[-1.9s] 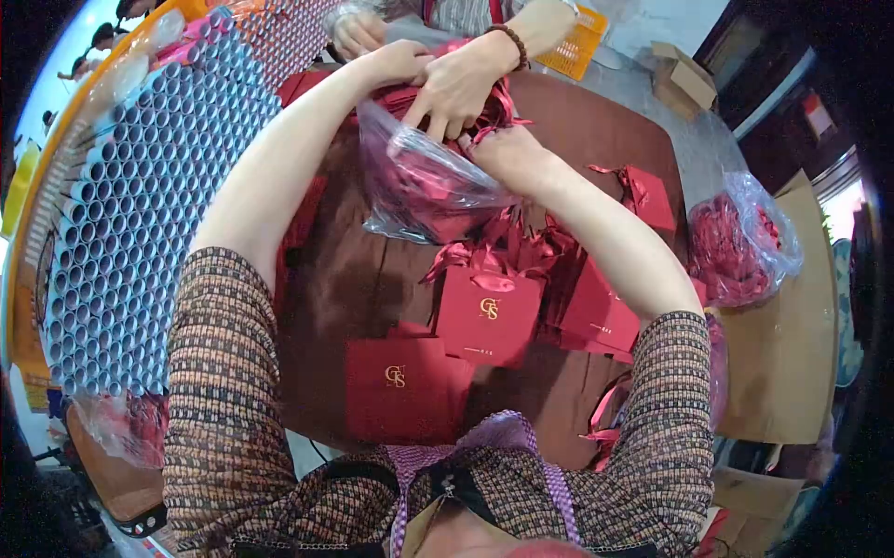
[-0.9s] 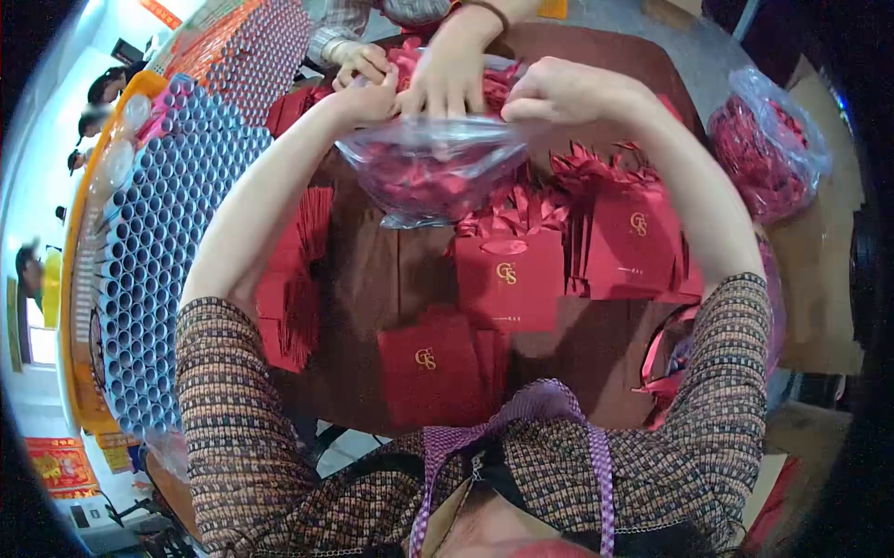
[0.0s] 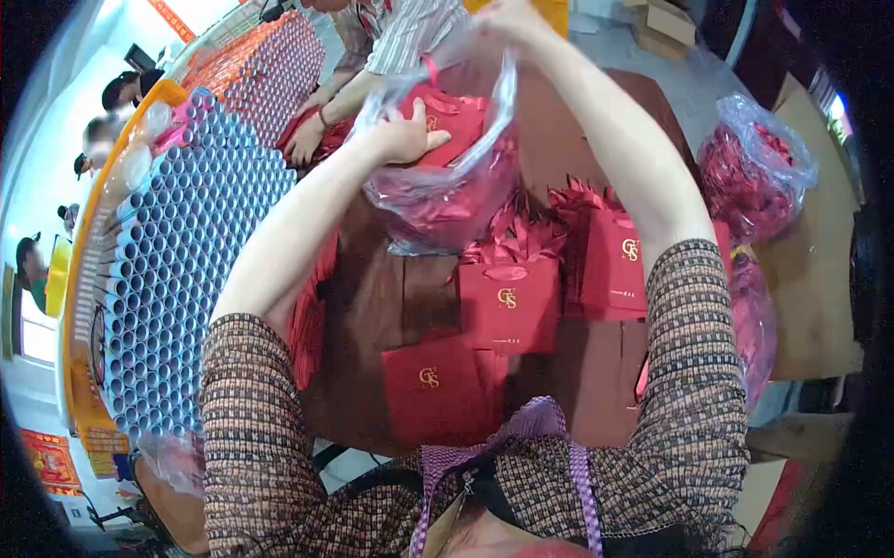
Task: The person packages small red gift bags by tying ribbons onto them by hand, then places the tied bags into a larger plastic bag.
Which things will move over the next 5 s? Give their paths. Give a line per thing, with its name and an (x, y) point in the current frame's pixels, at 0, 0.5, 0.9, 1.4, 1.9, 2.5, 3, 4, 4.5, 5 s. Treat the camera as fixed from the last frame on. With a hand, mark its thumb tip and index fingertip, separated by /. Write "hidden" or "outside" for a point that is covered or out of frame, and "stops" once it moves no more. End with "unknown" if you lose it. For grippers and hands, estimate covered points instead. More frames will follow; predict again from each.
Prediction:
clear plastic bag of red gift bags: (444, 167) (438, 177) (431, 187) (431, 146) (436, 161) (434, 159) (431, 157) (422, 161) (424, 175) (429, 176)
stack of red gift bags with ribbons: hidden hidden hidden hidden hidden outside outside outside outside (435, 84)

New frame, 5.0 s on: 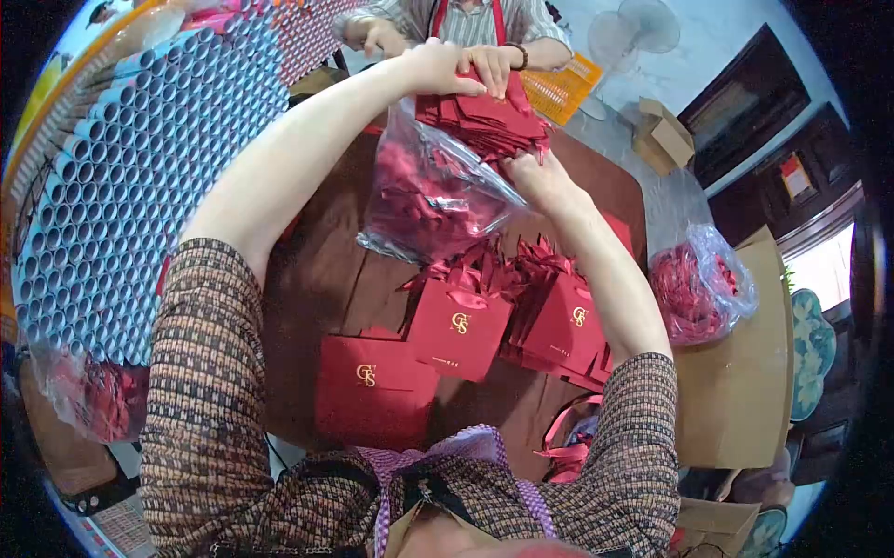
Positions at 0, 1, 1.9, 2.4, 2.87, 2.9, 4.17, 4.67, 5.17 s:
clear plastic bag of red gift bags: (440, 188) (440, 189) (450, 189) (463, 184) (465, 178) (465, 178) (463, 173) (468, 199) (440, 182)
stack of red gift bags with ribbons: (482, 112) (480, 121) (486, 128) (481, 122) (476, 131) (476, 132) hidden hidden hidden
left hand: (477, 90)/(450, 65) (484, 119)/(475, 78) (479, 157)/(495, 122) (481, 147)/(488, 131) (486, 162)/(492, 142) (485, 163)/(491, 143) (530, 136)/(490, 129) (507, 120)/(480, 133) (465, 130)/(455, 121)
right hand: (513, 173)/(511, 172) (509, 175)/(504, 167) (534, 165)/(549, 167) (584, 100)/(583, 111) (590, 98)/(581, 103) (593, 98)/(585, 104) (599, 154)/(598, 134) (525, 119)/(505, 106) (500, 58)/(490, 60)

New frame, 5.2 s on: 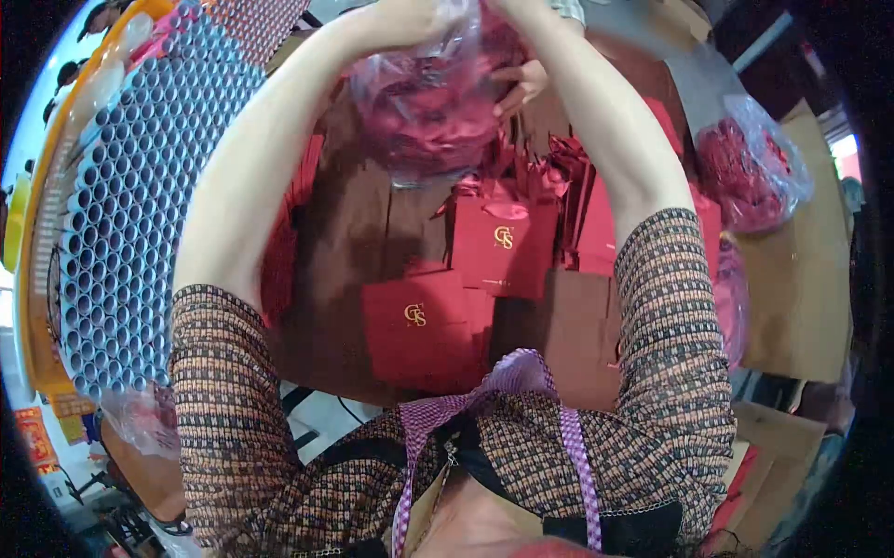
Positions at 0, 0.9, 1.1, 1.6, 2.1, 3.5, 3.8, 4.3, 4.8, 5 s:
clear plastic bag of red gift bags: (433, 95) (429, 68) (437, 66) (451, 69) (441, 75) (435, 71) (440, 68) (446, 78) stops
left hand: (441, 35)/(430, 30) (340, 38)/(369, 32) (363, 45)/(375, 33) (342, 35)/(352, 33) (335, 42)/(373, 43) (331, 38)/(365, 35) (341, 33)/(382, 30) (355, 32)/(386, 29) (370, 29)/(392, 30) (371, 28)/(395, 28)
right hand: outside (477, 30)/(462, 32) (485, 31)/(476, 23) (526, 17)/(504, 19) outside/(476, 20) (506, 20)/(487, 27) (491, 29)/(478, 40) (489, 35)/(479, 47) (504, 24)/(481, 44) (501, 26)/(476, 46)

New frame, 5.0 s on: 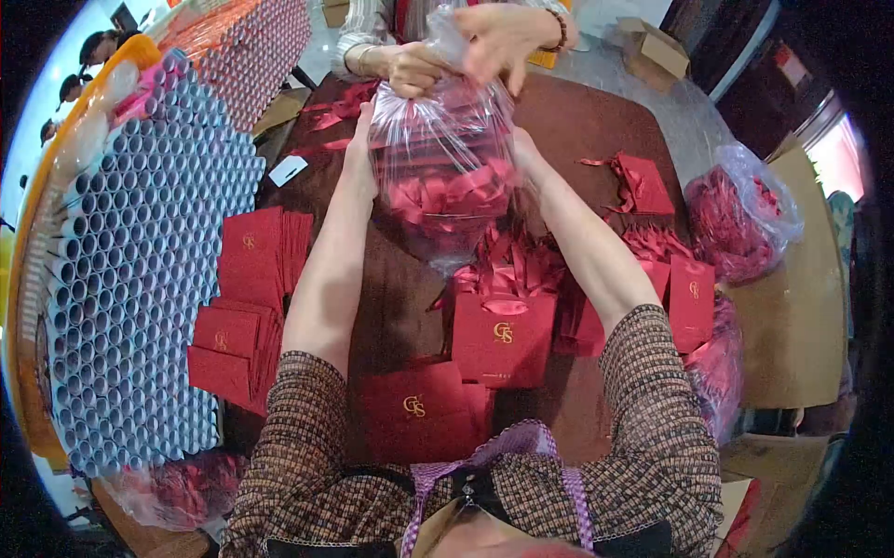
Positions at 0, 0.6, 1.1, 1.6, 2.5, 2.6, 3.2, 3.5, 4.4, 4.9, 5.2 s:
clear plastic bag of red gift bags: (444, 165) (442, 162) (444, 159) (451, 163) (450, 166) (448, 169) (441, 168) (438, 164) (447, 140) (449, 142) (431, 159)
left hand: (364, 105)/(389, 102) (364, 105)/(388, 108) (365, 104)/(394, 106) (366, 101)/(392, 102) (361, 106)/(381, 100) (364, 106)/(387, 105) (368, 121)/(387, 124) (385, 128)/(396, 122) (363, 82)/(383, 84) (355, 96)/(380, 100) (362, 176)/(377, 173)
right hand: (500, 101)/(472, 123) (490, 110)/(471, 119) (503, 96)/(473, 119) (497, 116)/(486, 134) (495, 116)/(482, 125) (492, 114)/(476, 120) (513, 118)/(486, 135) (511, 125)/(474, 137) (506, 116)/(495, 118) (526, 122)/(531, 122) (624, 191)/(633, 170)

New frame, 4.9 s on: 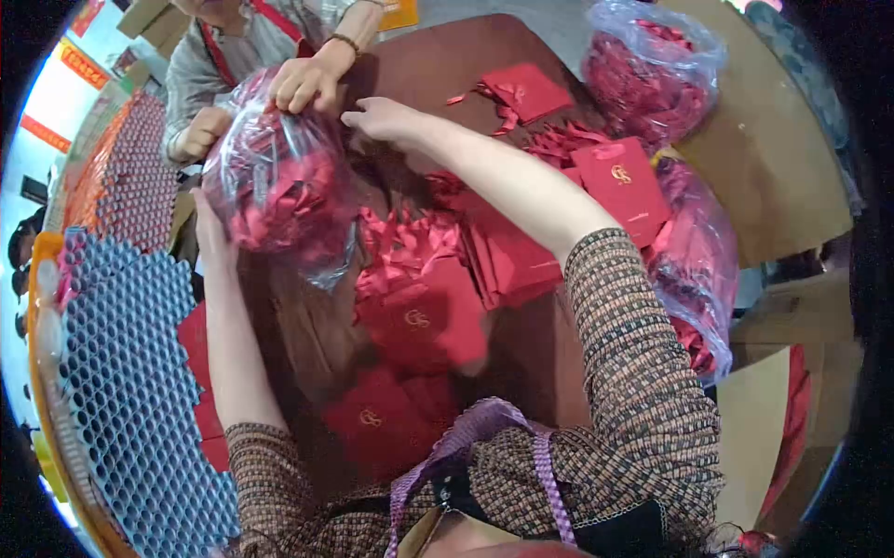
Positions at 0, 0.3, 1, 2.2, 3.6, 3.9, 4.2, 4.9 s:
clear plastic bag of red gift bags: (279, 179) (280, 198) stops
left hand: (193, 190)/(219, 175) (242, 243)/(257, 230) (169, 283)/(186, 257) unknown
right hand: (342, 113)/(358, 104) (491, 111)/(496, 84) (500, 34)/(485, 24) unknown

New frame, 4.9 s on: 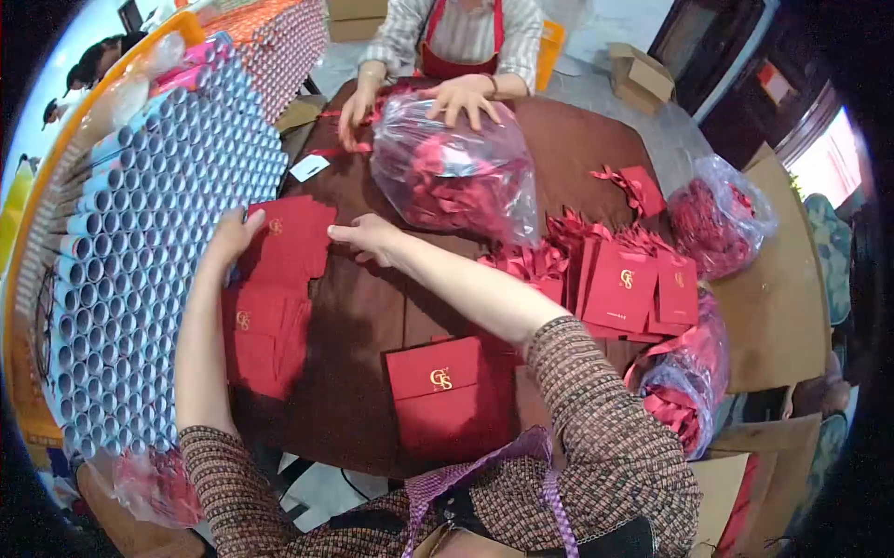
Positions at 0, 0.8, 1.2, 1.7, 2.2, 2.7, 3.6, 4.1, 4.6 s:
clear plastic bag of red gift bags: (454, 167) (451, 165) (293, 109) stops
stack of flat red gift bags without ribbons: (286, 240) (304, 235) (304, 235) (284, 241) (281, 248) (311, 239) (474, 153) (482, 148) (436, 186)
left hand: (261, 213)/(243, 213) (430, 154)/(400, 124) (306, 140)/(297, 145) (259, 234)/(246, 232) (258, 244)/(250, 241) (260, 244)/(252, 225) (265, 249)/(263, 238) (201, 248)/(206, 242) (215, 395)/(232, 389)
right hand: (328, 232)/(343, 238) (515, 140)/(522, 140) (527, 109)/(517, 101) (317, 217)/(327, 234) (297, 229)/(304, 231) (331, 210)/(331, 210) (499, 139)/(498, 139) (504, 126)/(499, 135) (395, 134)/(396, 128)

